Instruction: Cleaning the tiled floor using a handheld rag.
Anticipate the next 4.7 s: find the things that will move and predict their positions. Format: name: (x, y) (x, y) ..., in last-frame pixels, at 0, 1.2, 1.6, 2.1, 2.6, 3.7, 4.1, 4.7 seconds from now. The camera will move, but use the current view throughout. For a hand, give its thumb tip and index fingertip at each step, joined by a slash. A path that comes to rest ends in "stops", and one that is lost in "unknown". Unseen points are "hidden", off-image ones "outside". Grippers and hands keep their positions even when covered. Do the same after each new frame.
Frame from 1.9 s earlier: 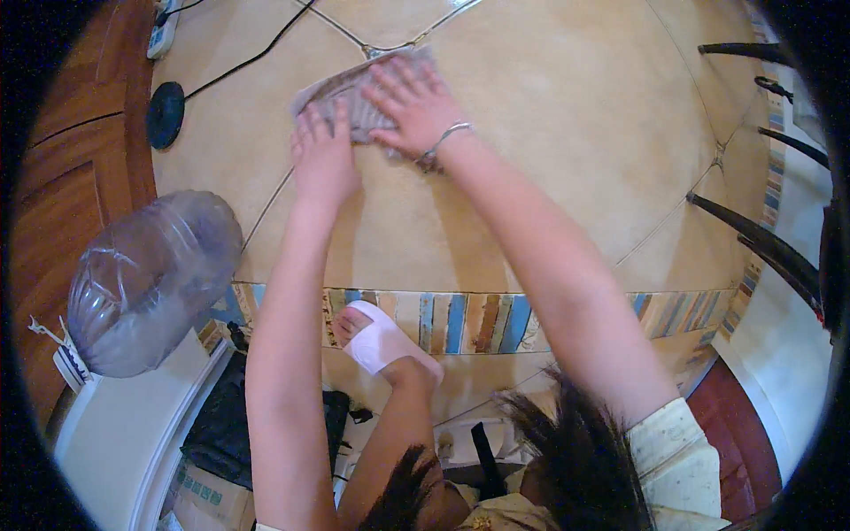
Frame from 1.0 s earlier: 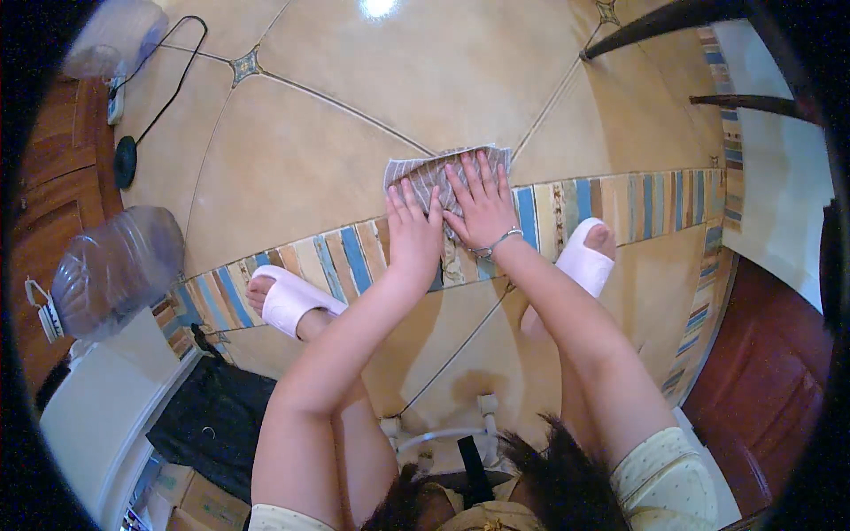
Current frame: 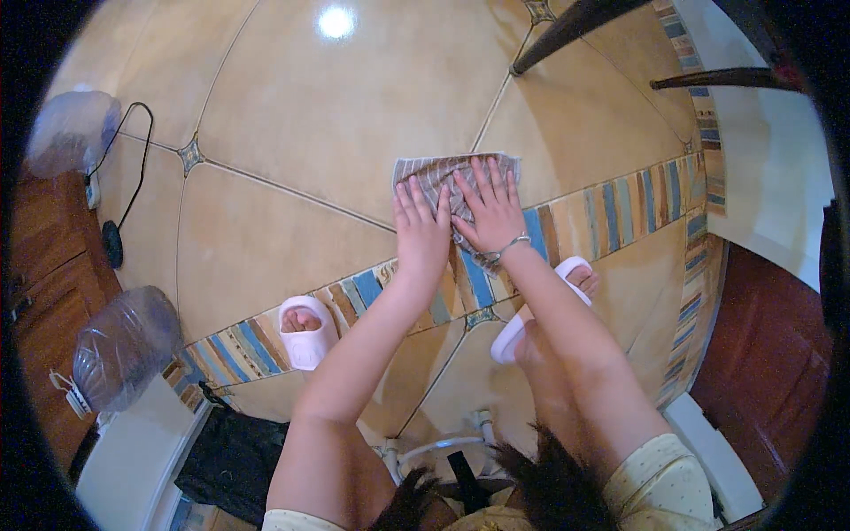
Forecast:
grey striped rag: (454, 194) (381, 147) (402, 208) (464, 244) (509, 206) (519, 133) (545, 216) (552, 209)
left hand: (439, 219)/(442, 184) (371, 182)/(365, 156) (394, 244)/(381, 221) (456, 279)/(445, 255) (478, 229)/(494, 189) (509, 172)/(509, 126) (540, 246)/(538, 215) (543, 235)/(541, 203)
right hand: (455, 217)/(458, 172) (386, 164)/(382, 122) (404, 232)/(400, 192) (464, 276)/(460, 239) unknown

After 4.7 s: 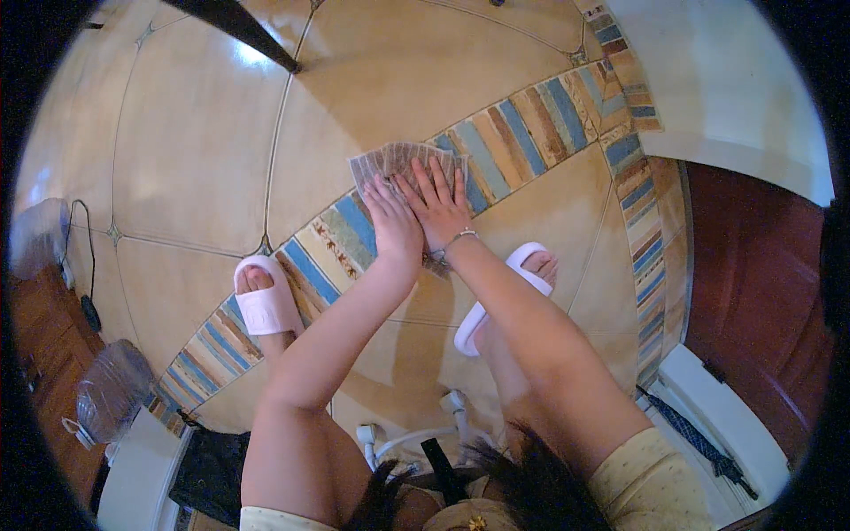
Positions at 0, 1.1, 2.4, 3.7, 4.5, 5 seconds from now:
grey striped rag: (405, 183) (382, 69) (400, 192) (462, 39) (552, 70) (424, 107)
left hand: (402, 214)/(389, 181) (370, 104)/(367, 65) (391, 225)/(382, 193) (456, 81)/(458, 35) (529, 88)/(551, 58) (391, 142)/(406, 93)
right hand: (412, 211)/(397, 177) (377, 95)/(382, 57) (401, 220)/(388, 187) (456, 68)/(464, 35) (532, 76)/(559, 61) (401, 134)/(422, 93)

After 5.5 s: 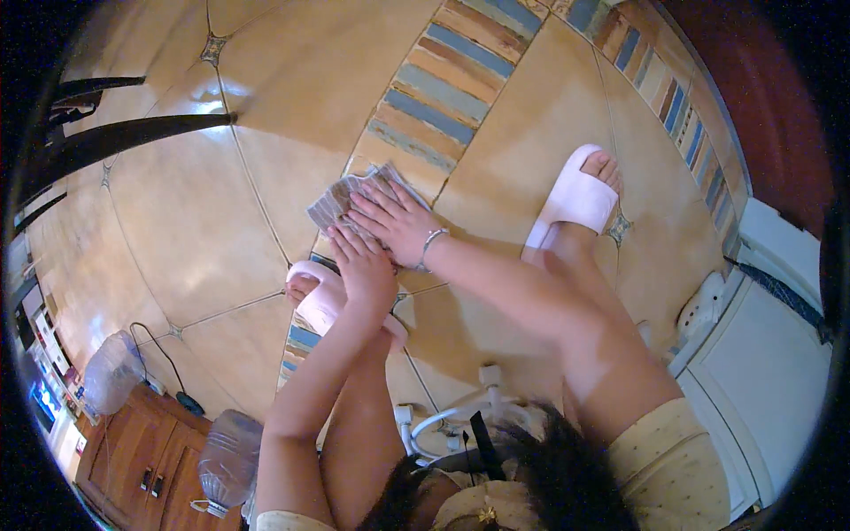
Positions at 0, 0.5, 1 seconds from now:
grey striped rag: (360, 212) (393, 185) (410, 120)
left hand: (380, 252)/(354, 225) (428, 240)/(388, 208) (449, 172)/(406, 138)
right hand: (377, 243)/(354, 208) (417, 234)/(382, 197) (436, 167)/(401, 124)

